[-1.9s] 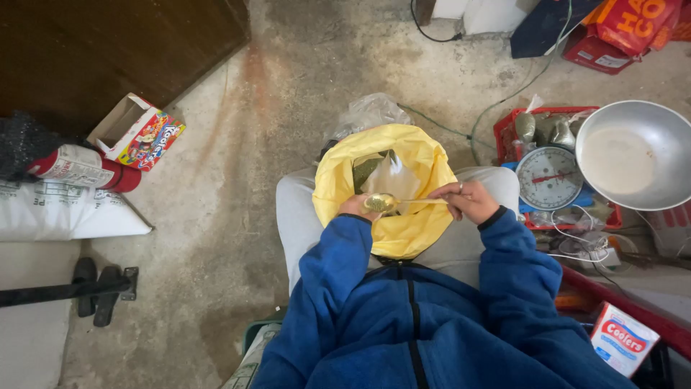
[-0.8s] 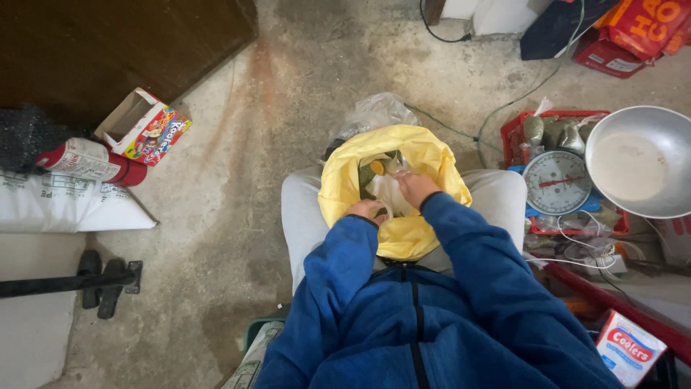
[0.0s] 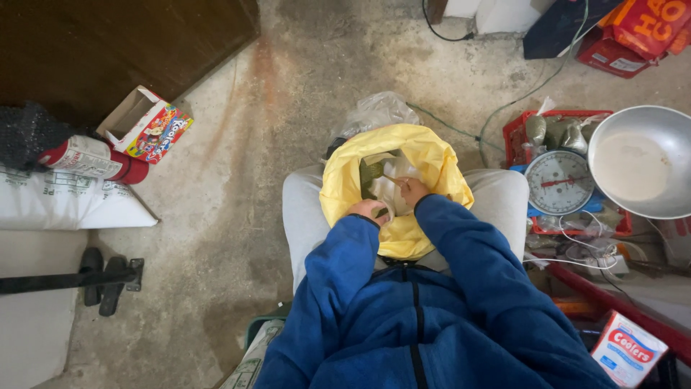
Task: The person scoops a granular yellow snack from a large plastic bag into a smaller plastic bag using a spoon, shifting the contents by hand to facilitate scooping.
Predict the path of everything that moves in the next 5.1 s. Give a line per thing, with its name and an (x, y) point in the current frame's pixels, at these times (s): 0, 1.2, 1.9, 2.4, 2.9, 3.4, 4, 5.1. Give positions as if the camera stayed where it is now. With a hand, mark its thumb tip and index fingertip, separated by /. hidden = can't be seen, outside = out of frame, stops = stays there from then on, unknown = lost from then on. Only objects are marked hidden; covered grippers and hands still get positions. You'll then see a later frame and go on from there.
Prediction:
gold metal spoon: (393, 180) (400, 184) (409, 208) (398, 171) (384, 172) (385, 173) (388, 165) (405, 186)
right hand: (400, 181)/(397, 179) (446, 194)/(433, 189) (436, 215)/(448, 222) (419, 180)/(415, 174) (390, 174)/(388, 169) (419, 170)/(410, 169) (422, 174)/(413, 166) (469, 163)/(446, 165)

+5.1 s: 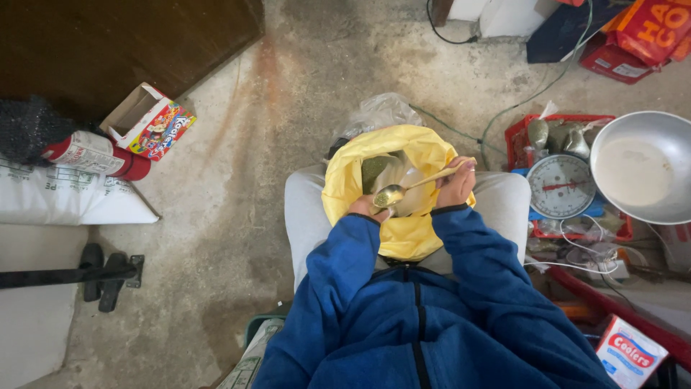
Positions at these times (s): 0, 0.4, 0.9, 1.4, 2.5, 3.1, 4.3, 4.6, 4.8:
gold metal spoon: (410, 186) (408, 188) (396, 167) (391, 176) (390, 166) (396, 175) (410, 164) (401, 166) (395, 174)
left hand: (395, 214)/(382, 202) (407, 214)/(389, 202) (394, 221)/(395, 214) (394, 226)/(394, 217) (395, 221)/(386, 205) (393, 216)/(385, 202) (392, 221)/(392, 218) stops
right hand: (476, 165)/(452, 166) (456, 179)/(435, 176) (408, 172)/(403, 169) (405, 176)/(396, 173) (433, 169)/(421, 165) (459, 165)/(439, 163) (447, 157)/(443, 161) (406, 174)/(399, 167) (404, 180)/(396, 173)

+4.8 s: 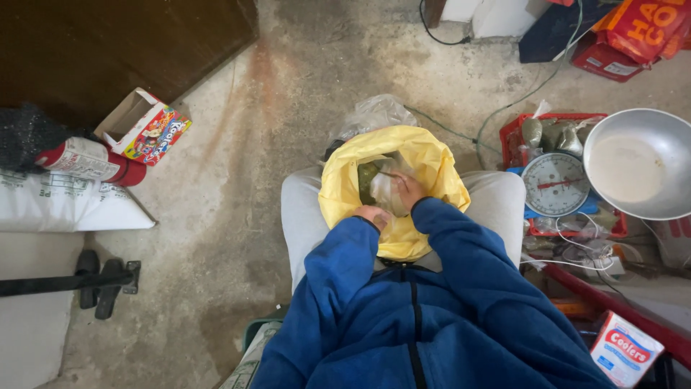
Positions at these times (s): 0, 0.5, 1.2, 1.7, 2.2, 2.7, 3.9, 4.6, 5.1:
gold metal spoon: (389, 174) (389, 172) (381, 174) (387, 167) (408, 180) (407, 186) (383, 168) (389, 168) (385, 183)
left hand: (385, 224)/(387, 219) (389, 225)/(389, 213) (385, 217)/(380, 204) (384, 214)/(378, 199) (387, 215)/(378, 202) (386, 218)/(377, 206) (379, 217)/(381, 211) stops
right hand: (397, 180)/(390, 174) (417, 175)/(410, 171) (424, 167)/(412, 165) (444, 162)/(428, 160) (465, 159)/(448, 160) (453, 172)/(433, 172) (400, 175)/(392, 169) (404, 176)/(397, 171) (413, 178)/(405, 177)

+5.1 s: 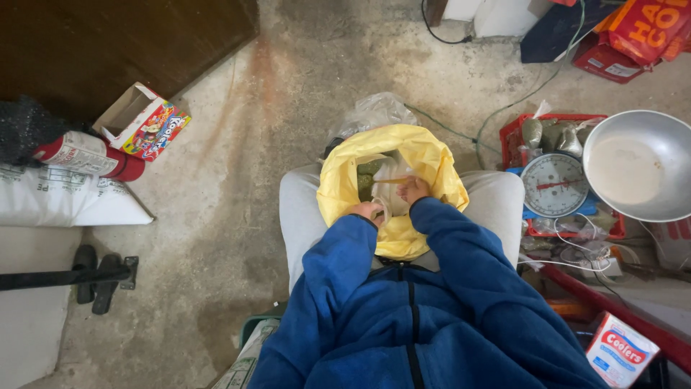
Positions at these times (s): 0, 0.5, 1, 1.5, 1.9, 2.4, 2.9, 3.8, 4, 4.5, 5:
gold metal spoon: (387, 182) (387, 170) (385, 169) (403, 179) (403, 184) (403, 168) (386, 171) (386, 173) (391, 172) (385, 170) (382, 170)
left hand: (383, 218)/(383, 209) (388, 217)/(382, 204) (391, 213)/(384, 200) (391, 215)/(380, 202) (391, 212)/(370, 203) (388, 213)/(377, 198) (380, 211)/(387, 203) stops
right hand: (414, 176)/(406, 175) (425, 171)/(415, 168) (435, 165)/(421, 162) (470, 162)/(448, 162) (470, 163)/(446, 164) (469, 165)/(450, 159) (400, 179)/(398, 167) (413, 171)/(406, 170) (418, 171)/(407, 168) (421, 168)/(408, 167) (431, 164)/(416, 162)

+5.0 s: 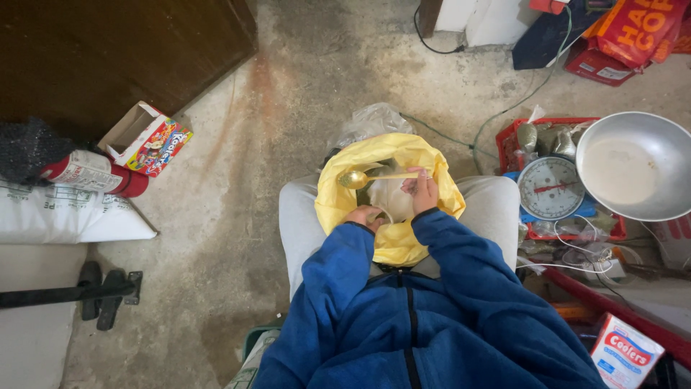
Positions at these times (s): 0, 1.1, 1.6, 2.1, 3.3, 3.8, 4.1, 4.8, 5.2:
gold metal spoon: (378, 177) (396, 188) (397, 170) (388, 179) (380, 188) (384, 182) (390, 180) (381, 185) (400, 185)
small clear plastic bag: (381, 218) (369, 210) (379, 220) (380, 227) (381, 224) (383, 224) (376, 221) (374, 221) (371, 218)
left hand: (383, 221)/(380, 212) (376, 213)/(365, 201) (385, 223)/(388, 216) (388, 226)/(381, 227) (387, 231)/(389, 221) (390, 230)/(382, 227) (385, 217)/(379, 218) (385, 227)/(377, 214) (382, 224)/(374, 210)
right hand: (426, 171)/(411, 169) (434, 186)/(415, 184) (445, 165)/(433, 165) (402, 180)/(396, 178) (386, 193)/(380, 186) (407, 179)/(399, 178) (412, 177)/(403, 175) (428, 172)/(412, 173) (454, 171)/(433, 171)

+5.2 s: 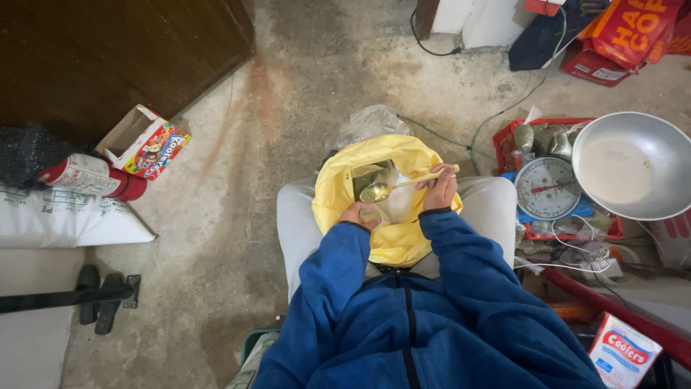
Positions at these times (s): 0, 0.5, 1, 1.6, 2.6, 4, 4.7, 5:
gold metal spoon: (399, 185) (399, 185) (397, 177) (379, 191) (376, 182) (383, 174) (381, 185) (390, 177)
left hand: (382, 224)/(373, 210) (378, 220)/(368, 204) (365, 205)/(372, 202) (388, 228)/(385, 219) (380, 224)/(374, 209) (378, 217)/(381, 210) (380, 221)/(381, 215) (381, 222)/(383, 216)
right hand: (453, 170)/(433, 171) (453, 174)/(432, 170) (439, 168)/(425, 165) (389, 184)/(388, 192) (418, 174)/(404, 172) (407, 174)/(407, 173) (409, 179)/(399, 177) (417, 176)/(406, 172)

